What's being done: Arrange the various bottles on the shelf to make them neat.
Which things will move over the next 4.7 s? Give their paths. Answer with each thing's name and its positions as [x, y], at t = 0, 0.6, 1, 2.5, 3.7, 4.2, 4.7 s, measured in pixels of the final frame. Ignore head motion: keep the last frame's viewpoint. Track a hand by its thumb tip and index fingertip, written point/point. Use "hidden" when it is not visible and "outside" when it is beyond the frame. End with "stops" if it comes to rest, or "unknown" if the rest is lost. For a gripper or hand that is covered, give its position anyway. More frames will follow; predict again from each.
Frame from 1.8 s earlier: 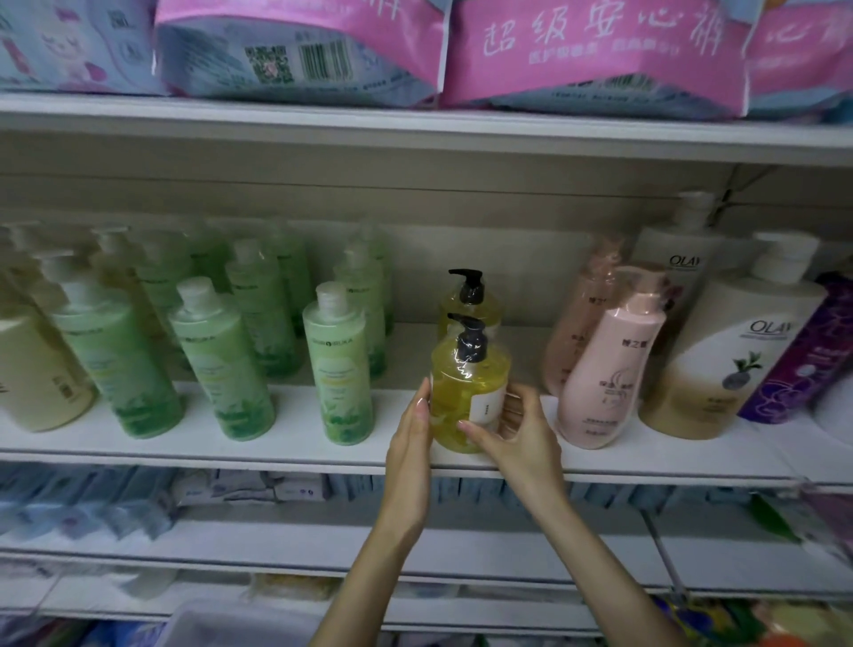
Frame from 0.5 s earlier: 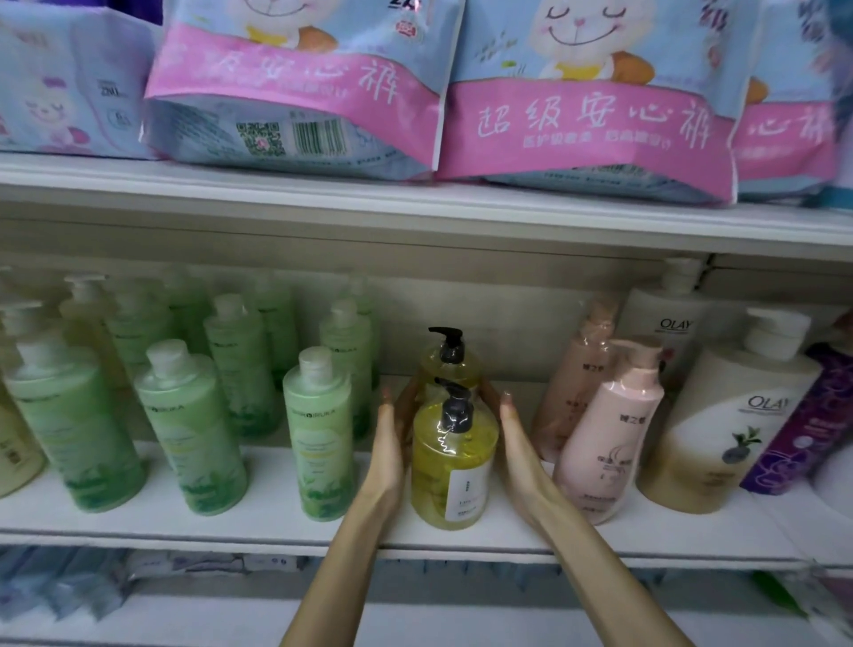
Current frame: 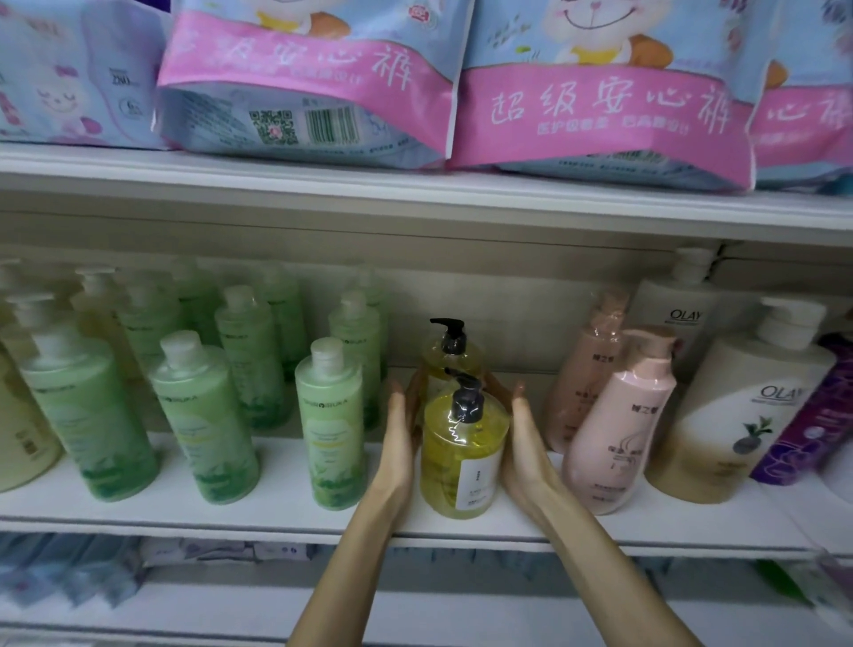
pink pump bottle: [617, 431] [617, 431] [617, 431] [585, 429] [587, 431] [584, 428] [572, 429]
left hand: [409, 376]/[436, 371] [400, 439]/[425, 406] [403, 444]/[417, 410] [555, 463]/[549, 438] [613, 445]/[573, 414] [602, 450]/[574, 407] [583, 462]/[559, 424]
right hand: [506, 380]/[462, 382] [438, 495]/[466, 416] [450, 482]/[469, 421] [574, 490]/[596, 441] [605, 356]/[609, 328] [609, 342]/[606, 325] [598, 354]/[598, 328]

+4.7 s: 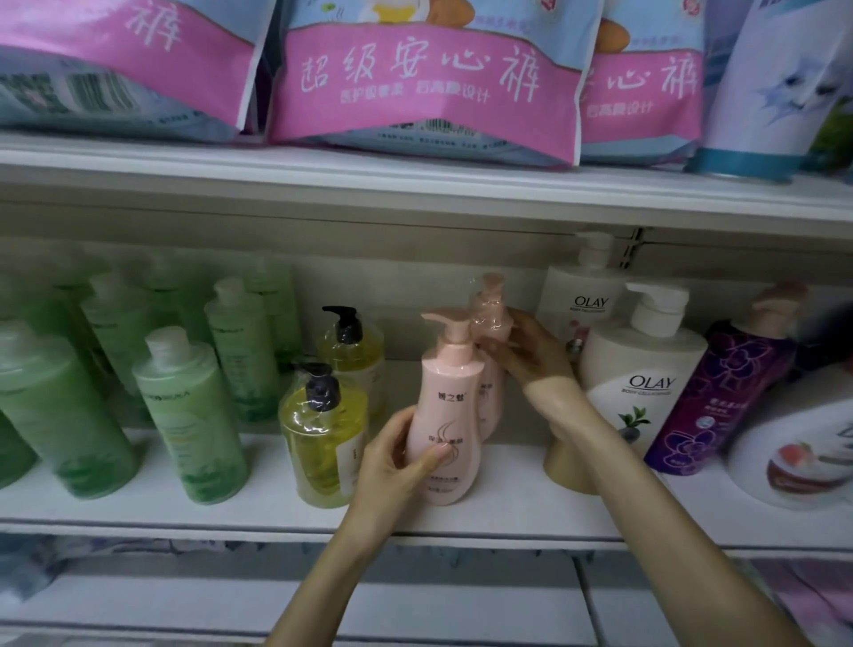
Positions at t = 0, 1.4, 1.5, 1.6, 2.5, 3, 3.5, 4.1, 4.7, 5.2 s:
pink pump bottle: [489, 360] [482, 348] [483, 347] [484, 349] [473, 324] [443, 320] [438, 322] [452, 327] stops
white and gold Olay bottle with leaf picture: [634, 398] [634, 398] [634, 398] [634, 398] [634, 398] [634, 398] [634, 398] [634, 398] [634, 398] [617, 399]
left hand: [449, 452]/[439, 414] [452, 322]/[441, 306] [443, 311]/[448, 285] [445, 324]/[465, 296] [436, 244]/[444, 273] [422, 252]/[433, 269] [426, 243]/[432, 271] [406, 414]/[414, 388] [412, 492]/[409, 452] [594, 471]/[551, 413]
right hand: [483, 341]/[487, 314] [472, 331]/[480, 289] [471, 323]/[476, 281] [472, 308]/[473, 275] [472, 276]/[465, 264] [454, 269]/[443, 258] [451, 271]/[439, 257] [449, 461]/[464, 410] [476, 478]/[498, 421] [602, 470]/[634, 426]

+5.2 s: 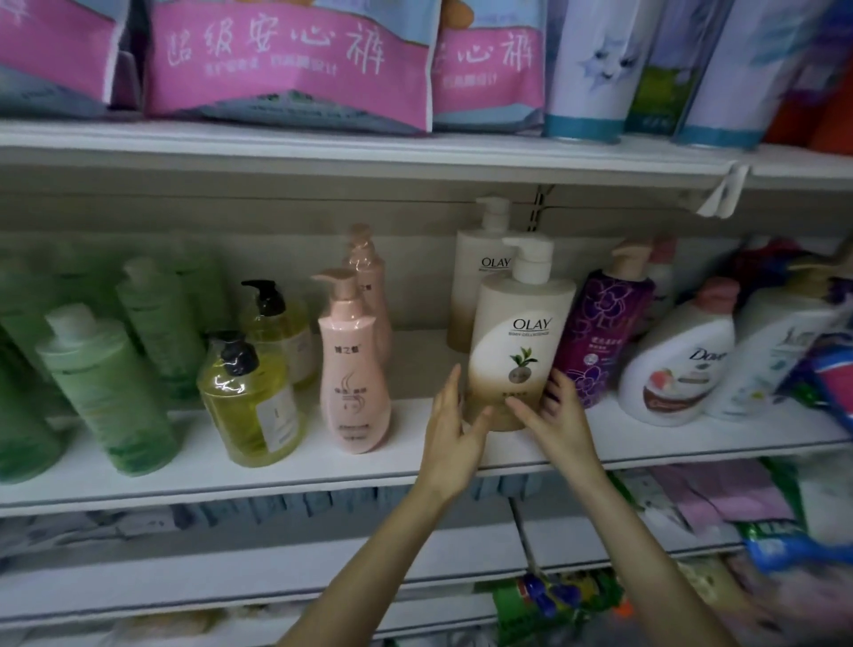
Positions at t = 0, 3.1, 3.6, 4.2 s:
white and gold Olay bottle with leaf picture: [516, 344] [487, 359] stops
white Olay bottle with pink flower picture: [481, 280] [481, 256] [451, 290] [452, 291]
left hand: [494, 406]/[461, 362] [379, 217]/[380, 208] [378, 229]/[380, 223] [383, 228]/[381, 217]
right hand: [507, 407]/[535, 368] [476, 193]/[472, 196] [448, 201]/[447, 207] [450, 207]/[448, 216]

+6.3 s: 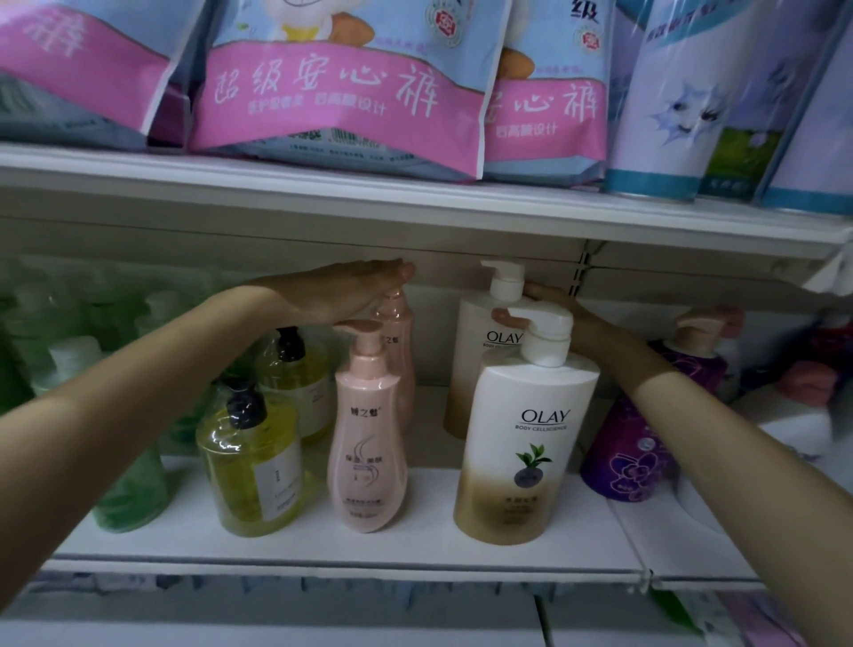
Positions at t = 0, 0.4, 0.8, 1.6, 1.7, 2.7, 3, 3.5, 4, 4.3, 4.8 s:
white Olay bottle with pink flower picture: [486, 352] [485, 326] stops
purple Lux pump bottle: [642, 424] [642, 424] [642, 424] [642, 424] [642, 424] [671, 426] [660, 416] [644, 410] [619, 413] [620, 416] [627, 420]
left hand: [413, 262]/[414, 265] [339, 242]/[357, 216] [394, 432]/[314, 372] [392, 500]/[341, 441] [392, 501]/[323, 432] [686, 478]/[635, 423] [667, 454]/[633, 423] [680, 464]/[615, 411] [662, 475]/[588, 407] [662, 498]/[595, 428] [759, 566]/[702, 496]
right hand: [497, 319]/[490, 292] [600, 269]/[567, 266] [516, 433]/[532, 382] [494, 507]/[514, 444] [490, 506]/[513, 445] [715, 404]/[737, 369] [664, 383]/[698, 349] [637, 382]/[672, 353] [613, 391]/[641, 366] [640, 415]/[655, 389] [847, 506]/outside

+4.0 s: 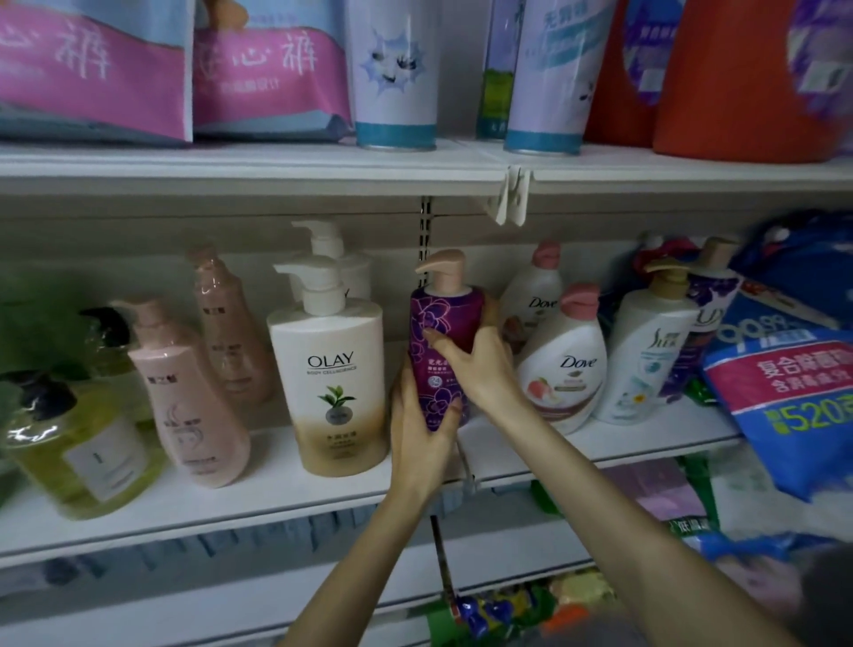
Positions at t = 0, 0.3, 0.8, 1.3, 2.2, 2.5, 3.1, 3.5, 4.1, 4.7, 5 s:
purple Lux pump bottle: [444, 350] [442, 352] [446, 354] [446, 354] [446, 354] [446, 354] [453, 363] [458, 373] [461, 381] [468, 388] [469, 382]
left hand: [461, 398]/[413, 348] [462, 417]/[416, 366] [535, 456]/[504, 409] [566, 418]/[520, 372] [542, 437]/[523, 388] [475, 430]/[438, 377] [465, 420]/[417, 364] [470, 440]/[419, 373] [463, 439]/[434, 371] [478, 263]/[461, 243] [478, 279]/[489, 262]
right hand: [427, 331]/[460, 305] [444, 349]/[469, 324] [603, 398]/[626, 365] [556, 366]/[583, 322] [564, 375]/[602, 321] [495, 385]/[515, 327] [438, 353]/[449, 326] [445, 363]/[461, 333] [468, 377]/[485, 327] [591, 294]/[578, 271] [571, 250]/[558, 225]

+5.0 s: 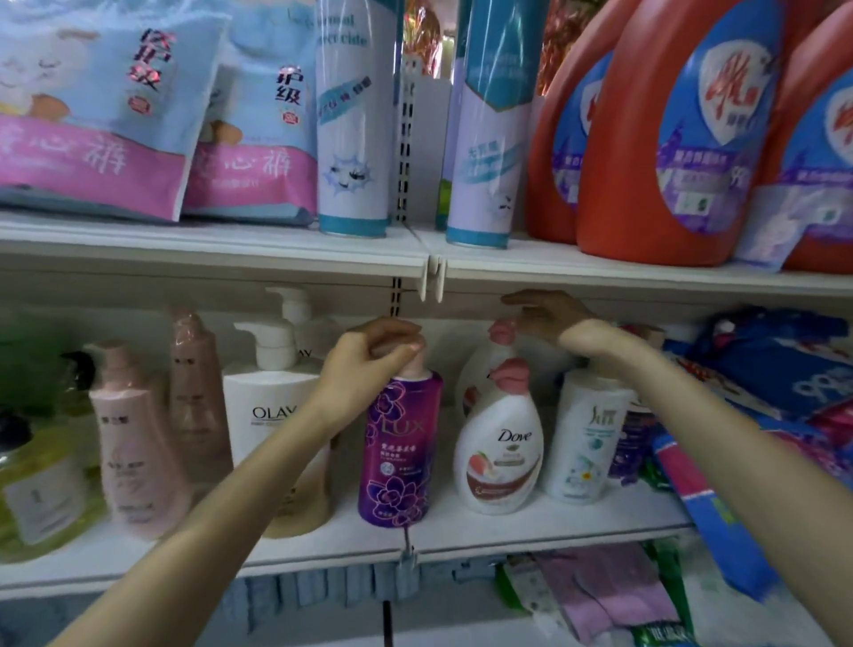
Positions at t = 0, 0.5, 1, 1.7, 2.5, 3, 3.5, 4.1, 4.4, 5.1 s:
white Dove bottle with pink cap: [485, 371] [485, 375] [481, 373] [467, 387] [468, 381] [468, 375] stops
white Slek bottle with gold pump: [586, 431] [586, 431] [586, 431] [586, 431] [586, 431] [586, 431] [586, 431] [586, 431] [588, 428] [574, 415]
left hand: [413, 346]/[424, 332] [410, 351]/[419, 335] [402, 348]/[415, 330] [404, 351]/[421, 332] [412, 383]/[409, 363] [412, 380]/[406, 362] [418, 383]/[359, 331] [561, 510]/[553, 464] [588, 513]/[563, 459] [582, 523]/[557, 457]
right hand: [507, 327]/[500, 305] [489, 333]/[489, 322] [493, 330]/[485, 332] [477, 338]/[465, 338] [482, 372]/[483, 345] [473, 365]/[478, 337] [485, 346]/[482, 304] [610, 383]/[638, 341] [596, 447]/[615, 421] [574, 453]/[594, 432]

